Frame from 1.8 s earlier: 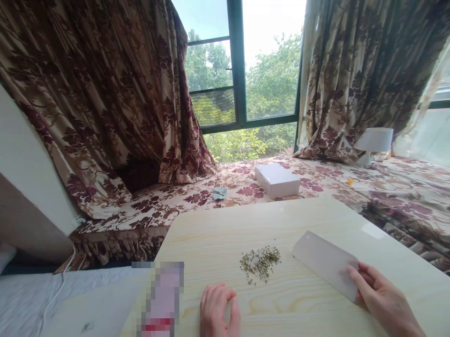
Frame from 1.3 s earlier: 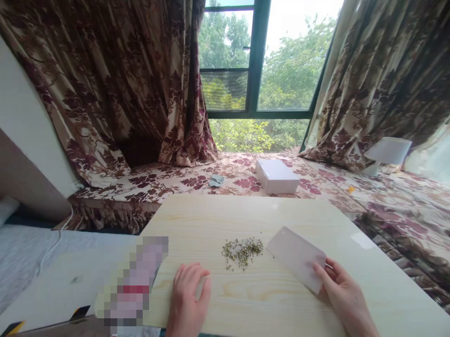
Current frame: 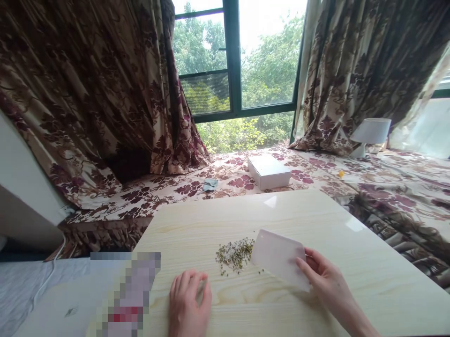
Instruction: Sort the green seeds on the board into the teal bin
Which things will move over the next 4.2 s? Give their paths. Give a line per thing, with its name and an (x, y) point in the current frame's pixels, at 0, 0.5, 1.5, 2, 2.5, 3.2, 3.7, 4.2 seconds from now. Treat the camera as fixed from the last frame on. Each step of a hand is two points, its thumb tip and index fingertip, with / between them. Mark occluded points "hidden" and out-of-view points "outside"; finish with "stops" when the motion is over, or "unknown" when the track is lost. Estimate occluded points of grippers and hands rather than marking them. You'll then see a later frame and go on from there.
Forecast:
translucent white plastic scraper card: (281, 258) (293, 257) (280, 264) (292, 286) (288, 253) (272, 273) (274, 283) (266, 297)
left hand: (203, 281)/(206, 277) (203, 283)/(205, 279) (204, 282)/(206, 280) (203, 282)/(207, 280) (203, 283)/(206, 280) (203, 283)/(207, 278) (195, 277)/(200, 273) (197, 278)/(202, 275)
right hand: (296, 254)/(294, 248) (312, 256)/(309, 250) (295, 256)/(290, 255) (309, 277)/(303, 271) (304, 251)/(304, 246) (288, 271)/(287, 267) (290, 283)/(290, 278) (280, 306)/(277, 294)

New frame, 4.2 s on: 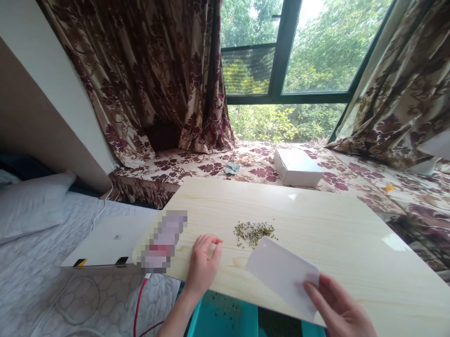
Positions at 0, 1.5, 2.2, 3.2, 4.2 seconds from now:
translucent white plastic scraper card: (283, 275) (303, 243) (307, 247) (300, 241) (296, 242)
right hand: (298, 286)/(295, 277) (320, 244)/(320, 242) (325, 249)/(325, 246) (319, 243)/(316, 242) (319, 243)/(315, 244)

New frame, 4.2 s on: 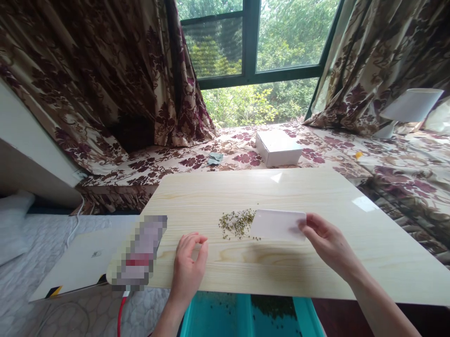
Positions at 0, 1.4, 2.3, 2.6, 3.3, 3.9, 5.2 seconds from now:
translucent white plastic scraper card: (278, 225) (273, 232) (262, 231) (244, 228) (261, 260) (291, 220) (282, 232)
right hand: (299, 222)/(295, 223) (295, 225)/(290, 225) (284, 227)/(282, 229) (261, 222)/(258, 224) (275, 235)/(272, 237) (312, 221)/(308, 219) (301, 229)/(296, 226)

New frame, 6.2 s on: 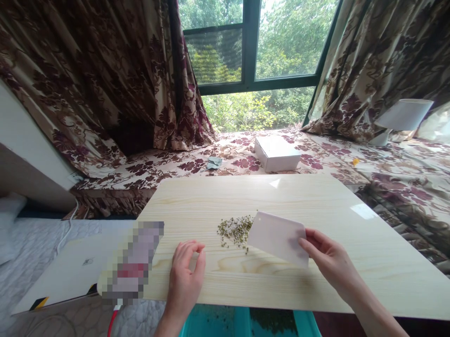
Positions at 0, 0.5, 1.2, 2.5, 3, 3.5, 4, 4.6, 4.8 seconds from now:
translucent white plastic scraper card: (278, 238) (275, 237) (269, 238) (267, 234) (204, 293) (210, 285) (226, 271) (225, 274) (225, 278)
right hand: (298, 235)/(292, 231) (295, 236)/(290, 233) (287, 234)/(282, 231) (287, 232)/(283, 233) (228, 263)/(218, 263) (226, 250)/(217, 252) (242, 238)/(234, 237) (247, 246)/(236, 244) (247, 249)/(237, 248)

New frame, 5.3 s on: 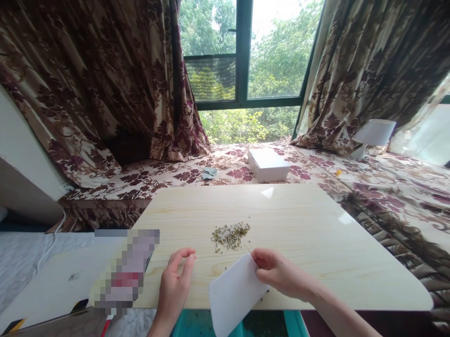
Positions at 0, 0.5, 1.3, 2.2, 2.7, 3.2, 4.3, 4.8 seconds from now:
translucent white plastic scraper card: (237, 293) (245, 290) (237, 247) (148, 275) (181, 284) (220, 289) (273, 234) (267, 232)
left hand: (194, 253)/(195, 251) (193, 254)/(194, 251) (163, 253)/(166, 250) (87, 291)/(96, 286) (130, 273)/(138, 268) (178, 251)/(179, 248) (200, 254)/(204, 253) (202, 257)/(205, 255)
right hand: (264, 276)/(254, 270) (266, 277)/(266, 275) (255, 240)/(256, 241) (169, 247)/(163, 247) (201, 251)/(191, 253) (238, 258)/(226, 259) (290, 232)/(289, 229) (280, 229)/(279, 227)

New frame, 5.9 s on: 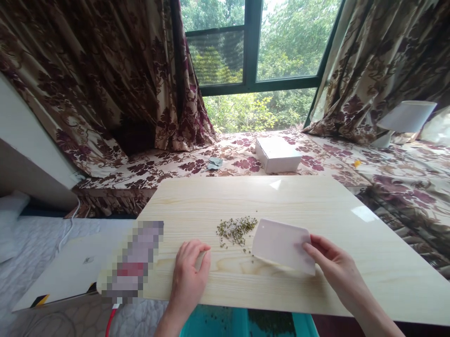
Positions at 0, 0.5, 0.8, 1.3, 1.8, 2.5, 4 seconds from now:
translucent white plastic scraper card: (283, 245) (279, 243) (266, 241) (265, 264) (287, 250) (274, 239) (274, 244)
right hand: (302, 240)/(299, 235) (297, 236)/(292, 233) (283, 232)/(277, 230) (279, 244)/(275, 246) (308, 245)/(302, 240) (294, 235)/(290, 232) (292, 237)/(289, 235)

